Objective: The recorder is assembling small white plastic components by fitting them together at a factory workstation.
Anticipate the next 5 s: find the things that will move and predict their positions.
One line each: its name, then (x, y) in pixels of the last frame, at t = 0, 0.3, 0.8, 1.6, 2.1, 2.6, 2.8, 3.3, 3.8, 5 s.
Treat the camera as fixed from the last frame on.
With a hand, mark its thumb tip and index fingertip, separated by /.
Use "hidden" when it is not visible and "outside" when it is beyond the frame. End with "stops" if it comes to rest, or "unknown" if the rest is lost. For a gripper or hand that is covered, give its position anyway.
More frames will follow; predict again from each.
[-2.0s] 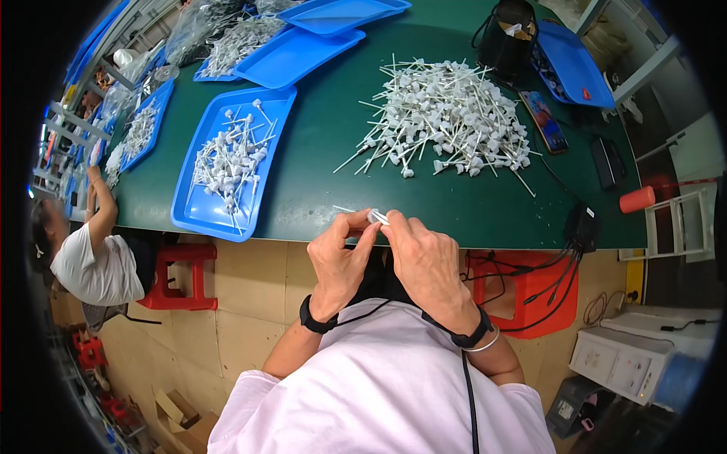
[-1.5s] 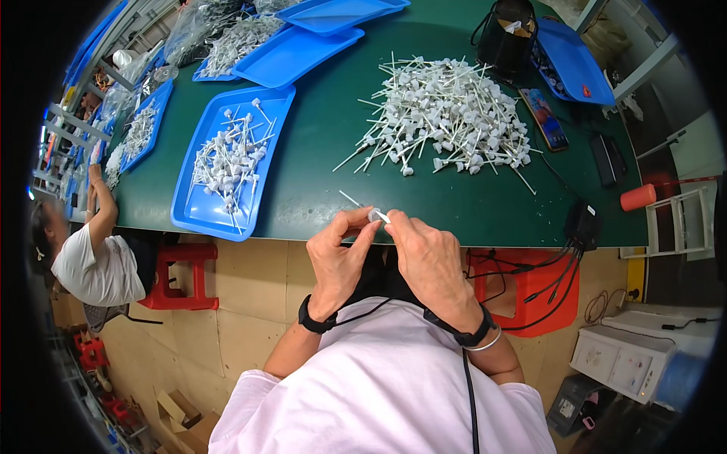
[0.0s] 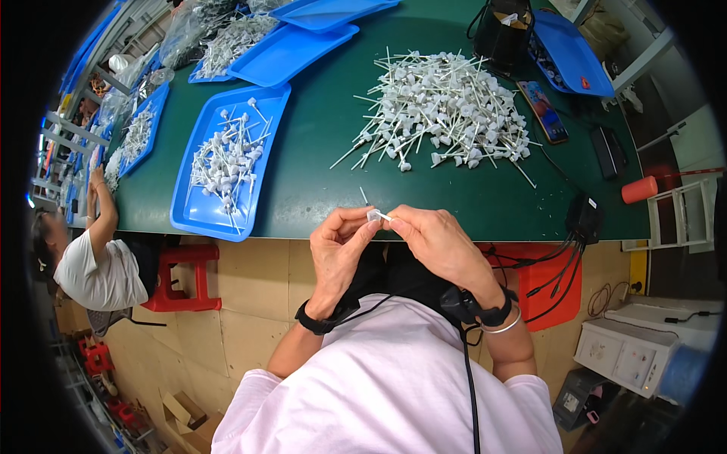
white-tipped tweezers: (387, 218) (387, 219) (386, 225) (385, 216) (380, 218) (391, 213) (393, 213) (422, 214) (442, 217) (380, 206)
white plastic stemmed component: (360, 142) (360, 142) (360, 142) (360, 142) (360, 142) (360, 142) (360, 142) (360, 142) hidden (370, 203)
left hand: (375, 225)/(370, 211) (375, 225)/(371, 211) (370, 226)/(370, 212) (374, 223)/(372, 206) (373, 226)/(369, 209) (367, 216)/(371, 203) (367, 214)/(373, 204) (232, 175)/(216, 154) (360, 142)/(356, 137) (369, 214)/(371, 199)
right hand: (393, 219)/(395, 224) (394, 220)/(403, 227) (393, 222)/(389, 248) (392, 225)/(398, 224) (398, 239)/(397, 219) (399, 224)/(408, 218) (400, 224)/(410, 219) (428, 224)/(433, 219) (447, 224)/(448, 218) (388, 218)/(391, 204)

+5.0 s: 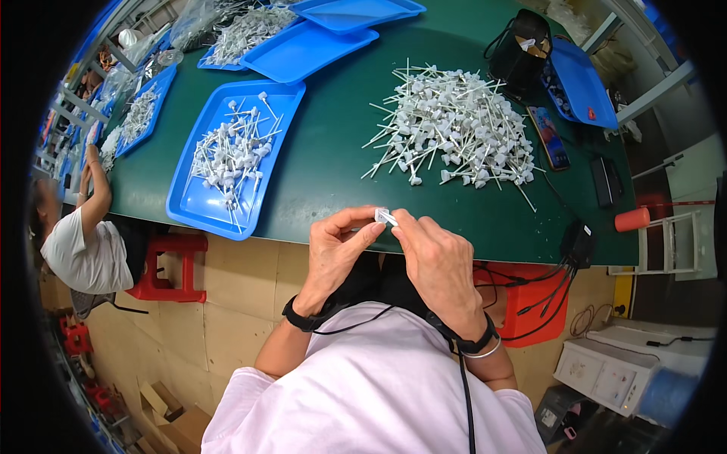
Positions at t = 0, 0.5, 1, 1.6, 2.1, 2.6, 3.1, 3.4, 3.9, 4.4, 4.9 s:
right hand: (398, 232)/(402, 218) (397, 233)/(402, 222) (400, 234)/(405, 224) (400, 235)/(403, 225) (401, 229)/(401, 228) (397, 230)/(394, 239) (397, 234)/(400, 228) (396, 229)/(398, 226) (397, 234)/(405, 229) stops

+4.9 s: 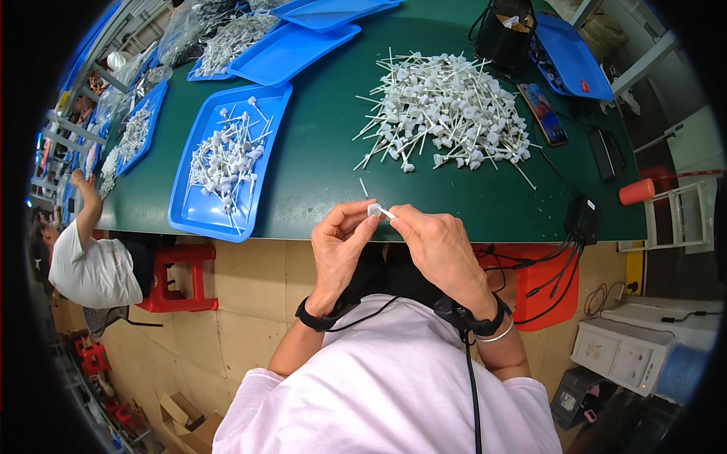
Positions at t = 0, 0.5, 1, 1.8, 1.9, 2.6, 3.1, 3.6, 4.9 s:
white-tipped tweezers: (389, 213) (388, 217) (390, 218) (388, 215) (387, 216) (400, 217) (408, 218) (425, 216) (402, 209)
left hand: (373, 220)/(372, 202) (372, 220)/(371, 205) (371, 223)/(371, 208) (369, 219)/(369, 205) (370, 221)/(371, 207) (373, 211)/(378, 201) (366, 208)/(372, 200) (282, 154)/(279, 145) (356, 196)/(370, 189)
right hand: (395, 220)/(398, 217) (394, 220)/(391, 222) (395, 220)/(393, 227) (392, 217)/(394, 222) (393, 220)/(398, 222) (408, 226)/(418, 228) (416, 224)/(417, 222) (433, 221)/(434, 218) (409, 221)/(412, 211)

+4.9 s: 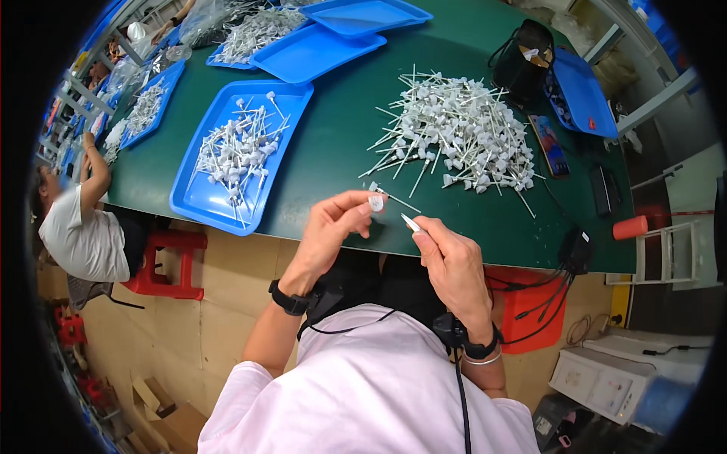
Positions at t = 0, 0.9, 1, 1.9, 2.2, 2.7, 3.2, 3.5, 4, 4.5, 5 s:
white-tipped tweezers: (411, 224) (395, 225) (395, 224) (397, 229) (397, 230) (397, 233) (392, 234) (391, 231) (397, 230) stops
white plastic stemmed component: (376, 203) (384, 221) (385, 221) (386, 223) (385, 224) (383, 226) (380, 225) (382, 223) (386, 223) stops
left hand: (367, 205)/(380, 200) (382, 229)/(394, 212) (382, 230)/(394, 211) (385, 235)/(393, 213) (379, 234)/(391, 211) (379, 236)/(390, 215) (380, 235)/(385, 217) (380, 233)/(381, 214) (386, 233)/(385, 214) (388, 237)/(388, 221) (385, 237)/(385, 220)
right hand: (416, 235)/(420, 226) (398, 237)/(403, 221) (400, 238)/(405, 222) (402, 238)/(405, 228) (403, 237)/(405, 231) (403, 236)/(404, 233) (398, 237)/(399, 238) (398, 236)/(396, 244) (401, 238)/(406, 235) (406, 240)/(408, 234) (404, 242)/(408, 241)

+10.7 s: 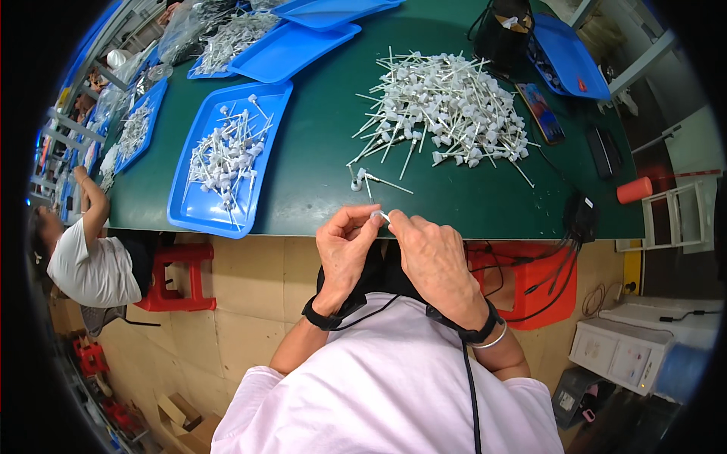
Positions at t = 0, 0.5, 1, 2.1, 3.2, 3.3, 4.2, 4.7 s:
white-tipped tweezers: (385, 217) (420, 212) (416, 217) (379, 213) (384, 214) stops
white plastic stemmed component: (356, 184) (356, 184) (335, 189) (370, 208) stops
left hand: (377, 218)/(376, 207) (238, 175)/(225, 154) (347, 198)/(340, 189) (372, 220)/(368, 205) stops
right hand: (400, 231)/(402, 224) (427, 223)/(430, 212) (423, 226)/(422, 216) (397, 229)/(388, 209) (392, 224)/(388, 208) (393, 224)/(389, 209) (390, 223)/(385, 236) (389, 223)/(390, 216)

